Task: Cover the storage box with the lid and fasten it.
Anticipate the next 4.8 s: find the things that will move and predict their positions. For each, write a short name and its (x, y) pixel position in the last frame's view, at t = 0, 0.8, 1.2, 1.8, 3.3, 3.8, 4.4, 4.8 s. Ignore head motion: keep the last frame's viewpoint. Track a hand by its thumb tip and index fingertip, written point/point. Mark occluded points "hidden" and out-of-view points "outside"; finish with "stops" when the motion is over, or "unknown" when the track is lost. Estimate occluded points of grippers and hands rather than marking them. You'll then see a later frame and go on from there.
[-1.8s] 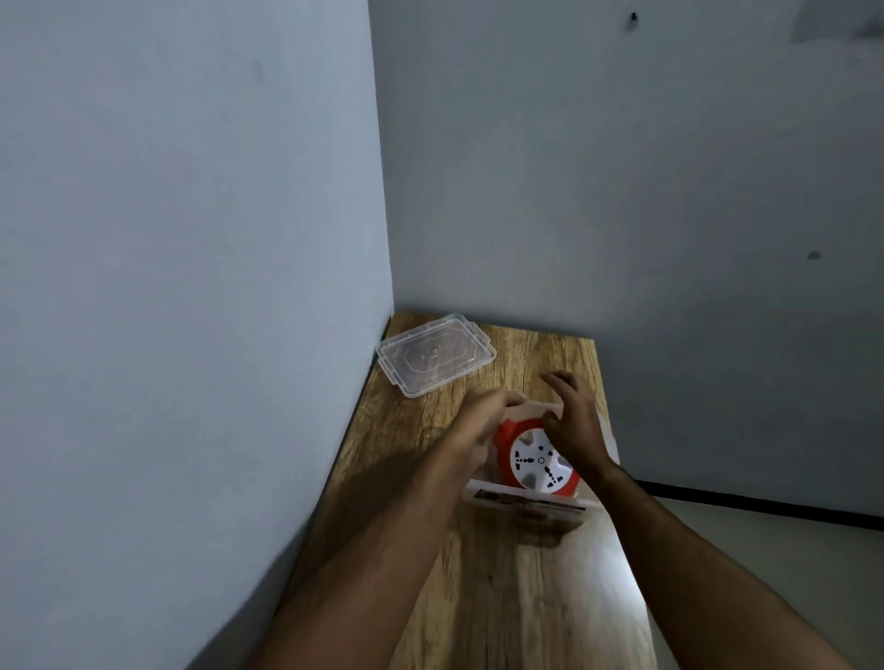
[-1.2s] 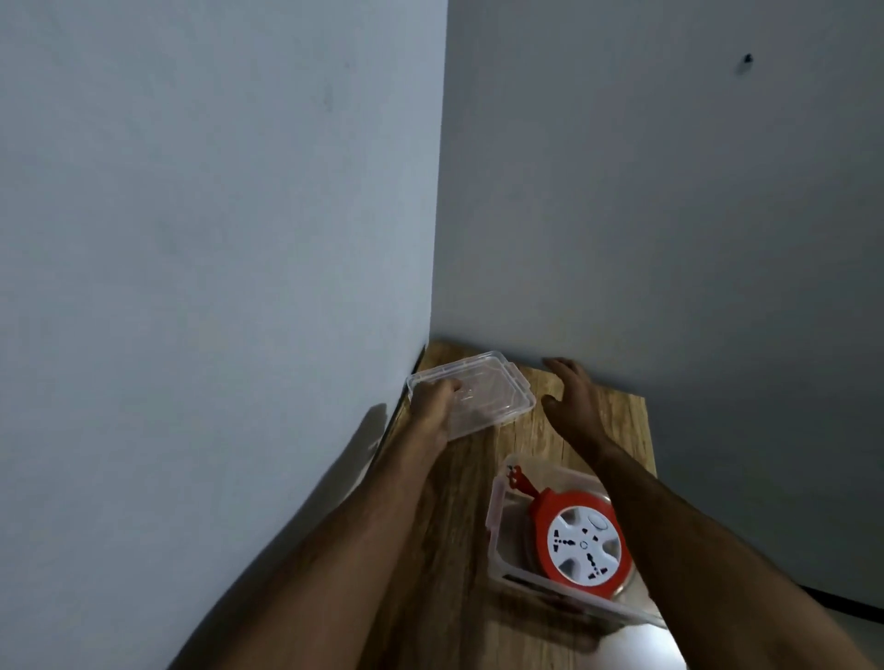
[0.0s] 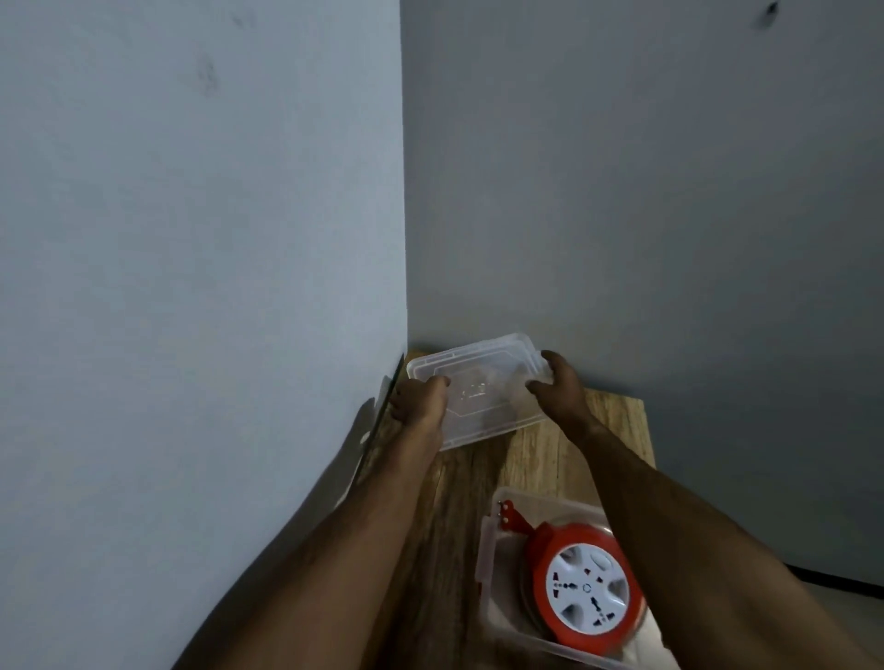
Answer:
clear plastic lid: (482, 390) (592, 449) (608, 512) (596, 599) (592, 584) (585, 583) stops
right hand: (533, 384)/(541, 359) (705, 428)/(679, 426) (723, 479)/(693, 491) (702, 640)/(697, 589) (615, 599)/(624, 527) (684, 576)/(669, 574) (680, 577)/(683, 585) (619, 557)/(651, 527)

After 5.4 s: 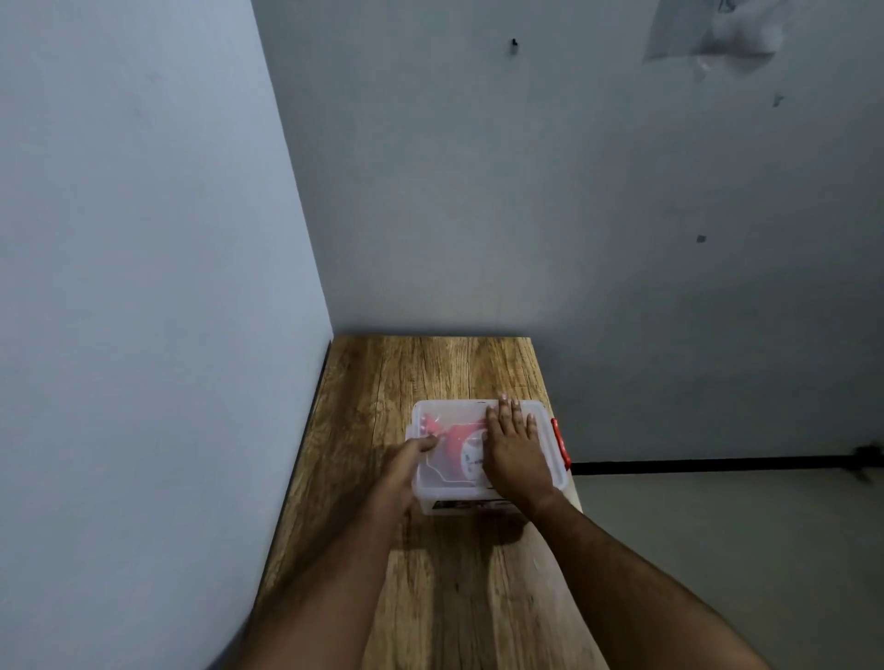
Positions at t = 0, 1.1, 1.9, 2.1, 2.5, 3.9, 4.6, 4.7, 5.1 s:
left hand: (443, 446)/(440, 450) (429, 428)/(416, 430) (424, 413)/(417, 427) (417, 416)/(405, 423) (434, 409)/(412, 419) (477, 426)/(457, 407) (467, 425)/(444, 395) (450, 414)/(427, 380) (429, 430)/(427, 443)
right hand: (494, 435)/(498, 404) (488, 433)/(495, 402) (490, 433)/(498, 403) (491, 432)/(498, 402) (490, 428)/(499, 406) (471, 430)/(492, 401) (490, 423)/(504, 396) (512, 412)/(527, 386) (533, 426)/(530, 427)

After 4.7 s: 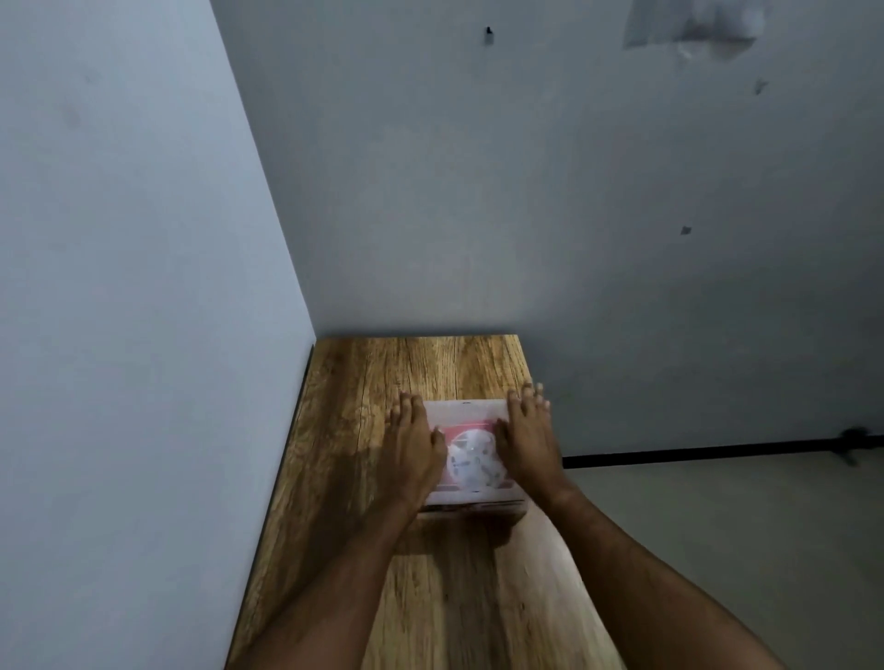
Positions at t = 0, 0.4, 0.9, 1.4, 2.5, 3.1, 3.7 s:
clear plastic lid: (470, 450) (468, 448) (466, 438) (451, 371) (431, 337) (430, 328) (430, 328)
clear storage box with red latches: (470, 471) (468, 469) (467, 457) (451, 392) (433, 353) (431, 344) (431, 344)
left hand: (436, 424)/(411, 389) (415, 440)/(415, 452) (414, 425)/(417, 433) (401, 369)/(403, 378) (395, 334)/(397, 342) (434, 345)/(413, 313) (425, 354)/(407, 328)
right hand: (500, 418)/(514, 391) (521, 432)/(519, 432) (512, 427)/(512, 427) (495, 363)/(497, 362) (464, 325)/(468, 330) (433, 332)/(449, 324) (435, 330)/(448, 318)

